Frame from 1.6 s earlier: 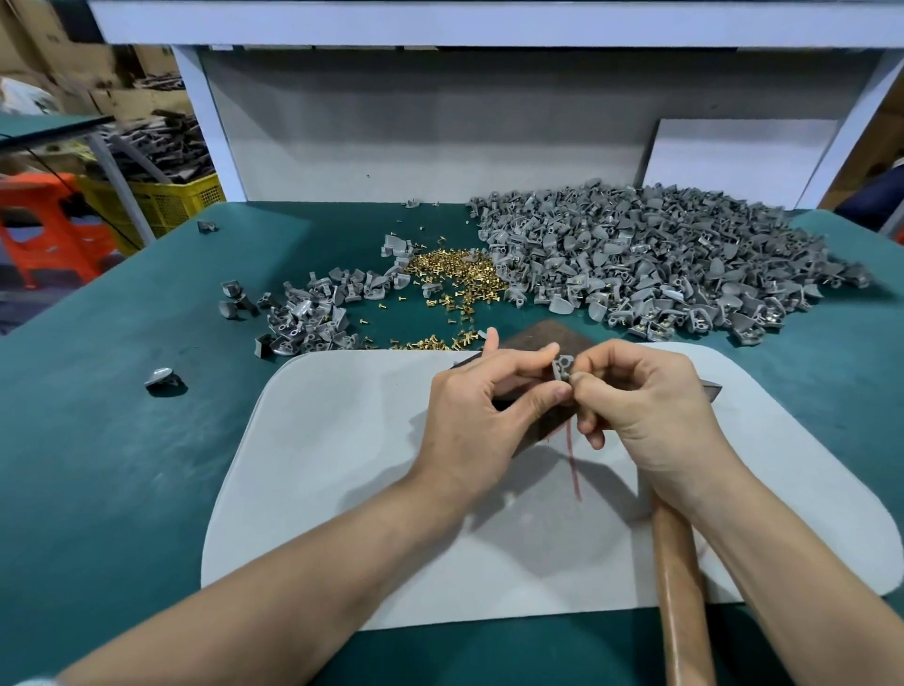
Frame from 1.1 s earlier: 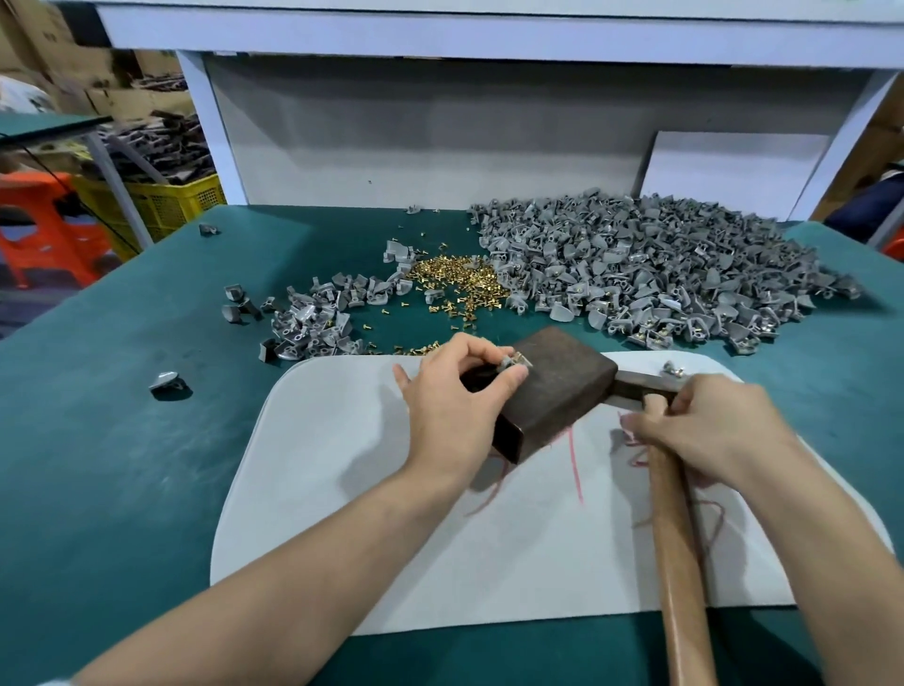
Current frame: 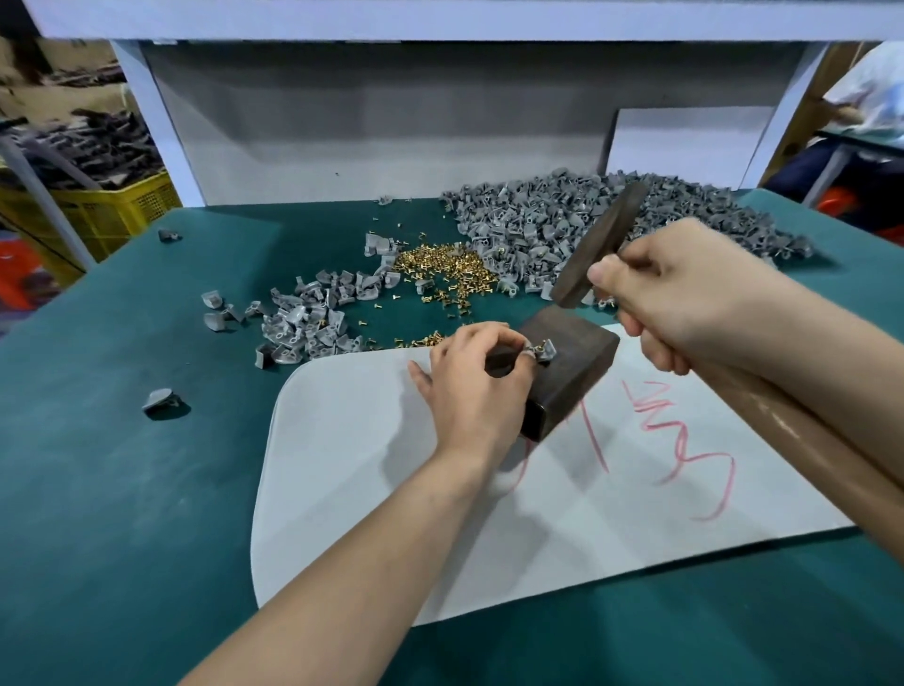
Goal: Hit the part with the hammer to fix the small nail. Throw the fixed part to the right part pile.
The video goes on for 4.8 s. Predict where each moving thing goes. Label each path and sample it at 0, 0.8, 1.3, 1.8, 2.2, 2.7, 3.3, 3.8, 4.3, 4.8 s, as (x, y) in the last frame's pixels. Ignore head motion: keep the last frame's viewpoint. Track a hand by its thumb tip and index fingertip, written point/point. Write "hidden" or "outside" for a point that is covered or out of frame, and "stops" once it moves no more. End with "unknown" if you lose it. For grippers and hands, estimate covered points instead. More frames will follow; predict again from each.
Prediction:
wooden-handled hammer: (749, 400) (750, 404) (728, 445) (700, 446) (707, 455) (707, 456) (709, 457) (712, 450) stops
small gray plastic part: (544, 351) (543, 351) (541, 344) (607, 346) hidden hidden hidden hidden hidden hidden
left hand: (527, 346)/(532, 352) (529, 347)/(530, 355) (526, 345)/(531, 356) (594, 341)/(588, 362) (485, 283)/(481, 270) (453, 287)/(466, 300) (451, 290)/(464, 299) (351, 314)/(360, 323) (407, 277)/(412, 278) (401, 315)/(403, 317)
right hand: (592, 259)/(625, 315) (581, 278)/(603, 315) (671, 299)/(653, 320) (641, 334)/(639, 369) (655, 332)/(668, 365) (656, 332)/(672, 354) (655, 333)/(669, 352) (656, 335)/(672, 356) (658, 329)/(688, 346) (659, 333)/(677, 349)

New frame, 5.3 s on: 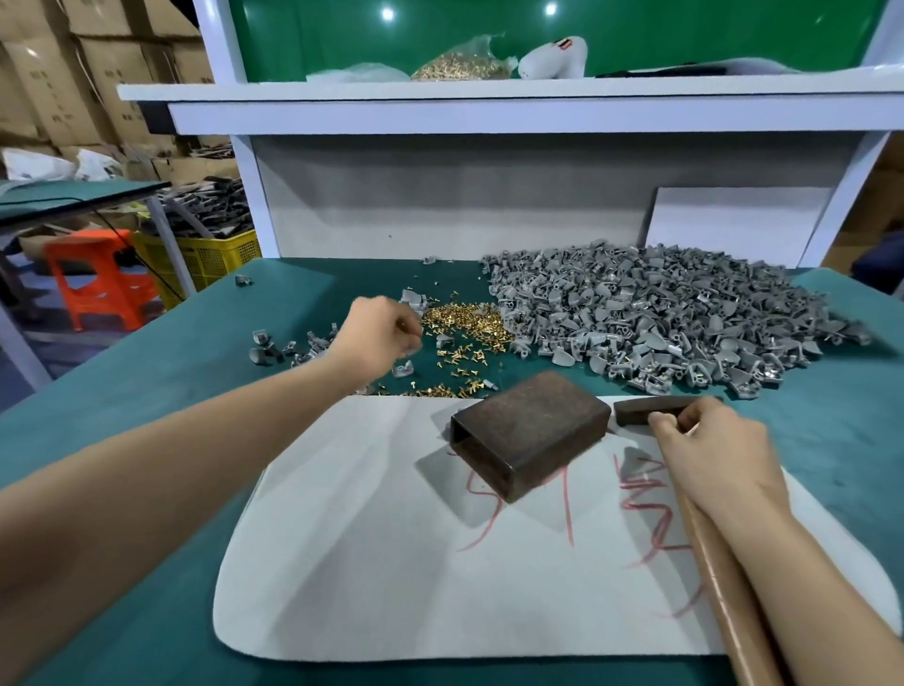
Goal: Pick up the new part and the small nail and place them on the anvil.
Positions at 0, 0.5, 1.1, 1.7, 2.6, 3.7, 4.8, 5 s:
wooden-handled hammer: (705, 540) (664, 581) stops
left hand: (409, 338)/(413, 339) (520, 408)/(521, 400) (504, 409)/(506, 408) (508, 410)/(515, 411) (519, 438)/(520, 416) (518, 431)/(523, 399) stops
right hand: (658, 409)/(679, 429) (545, 417)/(534, 382) (543, 434)/(548, 440) (520, 415)/(521, 411) (535, 423)/(531, 419) (527, 420)/(524, 417) stops

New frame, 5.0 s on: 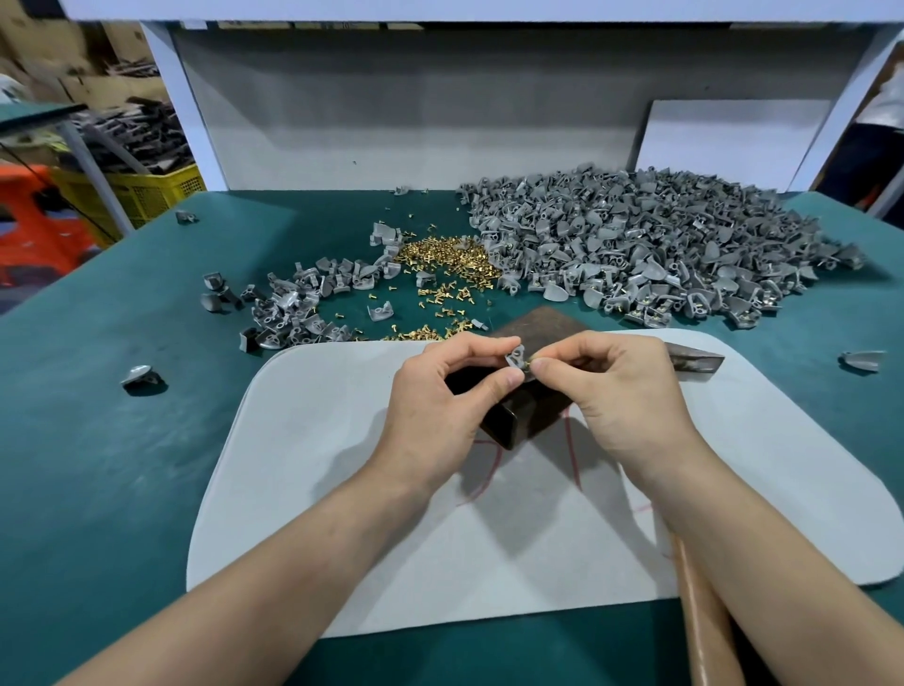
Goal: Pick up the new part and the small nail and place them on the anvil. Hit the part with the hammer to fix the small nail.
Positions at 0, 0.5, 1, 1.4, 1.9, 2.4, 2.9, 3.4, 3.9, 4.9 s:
wooden-handled hammer: (679, 521) (679, 521) (679, 521) (679, 521) (679, 521) (731, 501) (727, 509) (755, 477) (743, 479) (707, 518)
left hand: (522, 375)/(525, 342) (523, 373)/(527, 344) (524, 376)/(530, 345) (522, 377)/(526, 344) (525, 375)/(526, 342) (513, 371)/(513, 362) (507, 366)/(512, 356) (504, 368)/(510, 364) (498, 367)/(505, 361) (502, 361)/(509, 369)
right hand: (527, 361)/(528, 362) (529, 363)/(529, 366) (529, 366)/(529, 368) (527, 366)/(528, 371) (555, 350)/(539, 346) (641, 387)/(671, 411) (554, 336)/(570, 353) (571, 294)/(602, 322) (553, 302)/(585, 332) (570, 334)/(606, 367)

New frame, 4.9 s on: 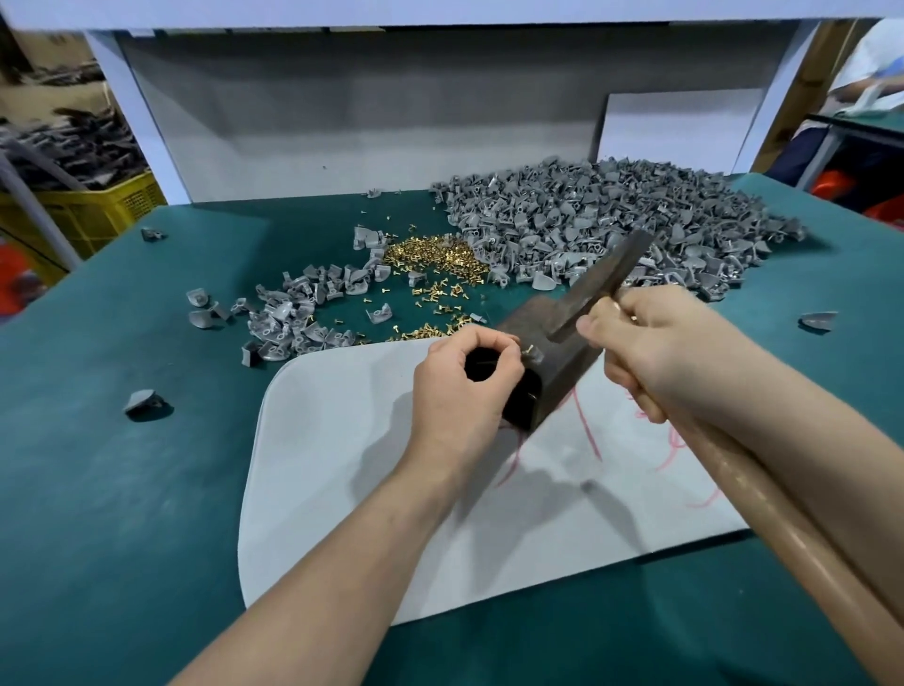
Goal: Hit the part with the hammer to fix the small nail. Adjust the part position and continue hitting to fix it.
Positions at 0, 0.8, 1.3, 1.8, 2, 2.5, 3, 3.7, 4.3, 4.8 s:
wooden-handled hammer: (727, 464) (721, 492) (718, 469) (733, 442) (780, 430) (714, 445) stops
small gray plastic part: (530, 354) (528, 355) (527, 360) (528, 358) (524, 358) (442, 319) (415, 321) (512, 338) (470, 322) (465, 320)
left hand: (516, 349)/(525, 355) (519, 348)/(519, 353) (515, 350)/(519, 356) (517, 345)/(525, 354) (514, 349)/(519, 345) (420, 320)/(431, 313) (393, 326)/(402, 318) (504, 335)/(518, 327) (460, 316)/(475, 314) (453, 314)/(467, 314)
right hand: (579, 317)/(617, 344) (550, 313)/(581, 338) (555, 309)/(580, 346) (577, 296)/(605, 331) (644, 275)/(672, 304) (551, 309)/(540, 304) (454, 336)/(457, 315) (555, 314)/(564, 308) (477, 330)/(482, 323) (478, 325)/(468, 322)

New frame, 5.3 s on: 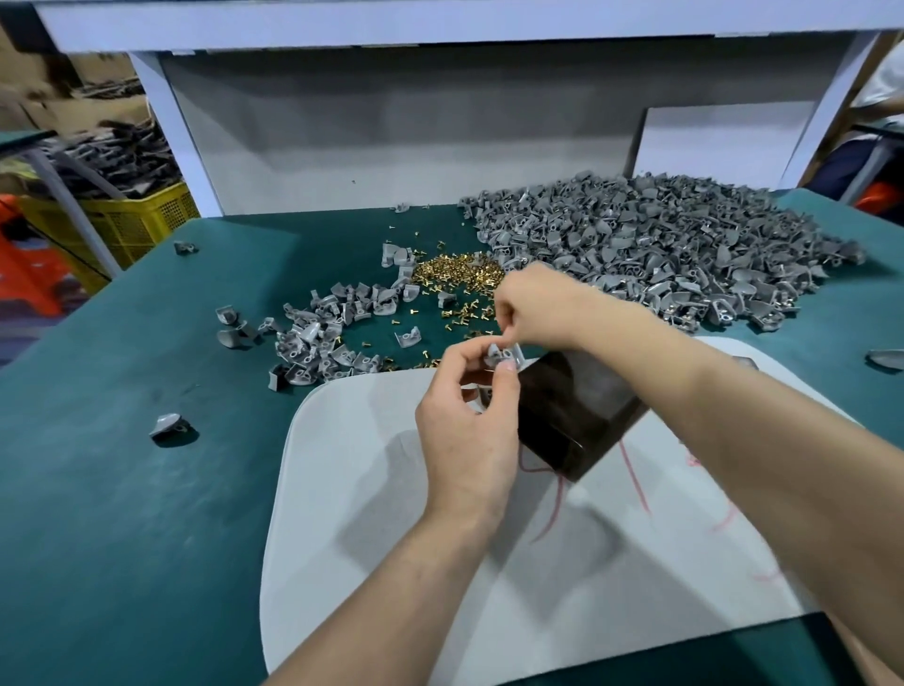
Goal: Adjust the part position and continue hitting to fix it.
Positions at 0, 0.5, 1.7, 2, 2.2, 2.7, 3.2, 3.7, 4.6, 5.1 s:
small gray plastic part: (503, 356) (559, 370) (559, 365) (568, 367) (569, 367) (568, 368) (570, 370) (563, 363) (566, 366) (566, 370)
small brass nail: hidden (561, 362) (571, 372) (575, 373) hidden hidden hidden (573, 366) (575, 374) (576, 376)
left hand: (508, 355)/(515, 341) (557, 367)/(559, 342) (556, 385)/(567, 344) (568, 383)/(572, 340) (561, 383)/(573, 339) (564, 388)/(570, 347) stops
right hand: (502, 333)/(506, 336) (562, 373)/(562, 360) (561, 374)/(579, 377) (567, 380)/(581, 381) (569, 379)/(583, 381) (567, 379)/(581, 379) (569, 384)/(583, 384) (583, 371)/(577, 371) (570, 374)/(576, 376) (569, 378)/(580, 381)

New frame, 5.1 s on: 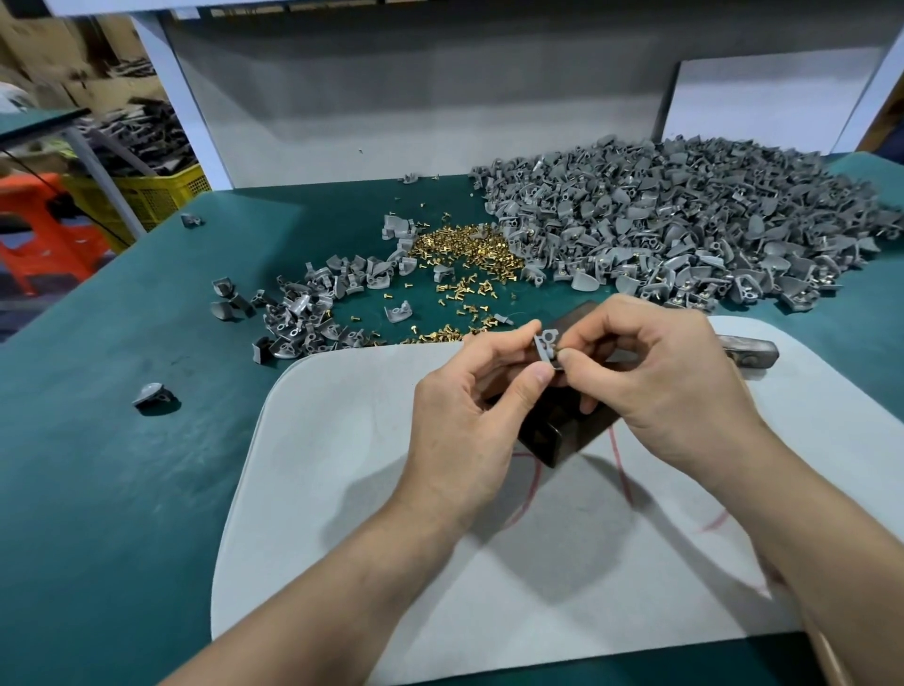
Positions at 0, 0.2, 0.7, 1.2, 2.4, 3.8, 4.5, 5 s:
wooden-handled hammer: (774, 498) (774, 498) (774, 498) (797, 529) (836, 616) (881, 471) (820, 564) (820, 564)
small gray plastic part: (547, 348) (546, 350) (554, 347) (553, 360) (566, 380) (566, 371) (575, 383) (574, 383)
left hand: (548, 369)/(548, 327) (546, 373)/(548, 330) (559, 373)/(554, 337) (553, 372)/(539, 369) (548, 372)/(561, 365) (549, 372)/(561, 373) (557, 376)/(570, 371) (559, 379)/(570, 377)
right hand: (551, 357)/(559, 361) (549, 358)/(558, 364) (597, 340)/(569, 352) (692, 383)/(757, 405) (600, 307)/(638, 367) (715, 228)/(745, 275) (568, 369)/(558, 375) (570, 356)/(563, 359)

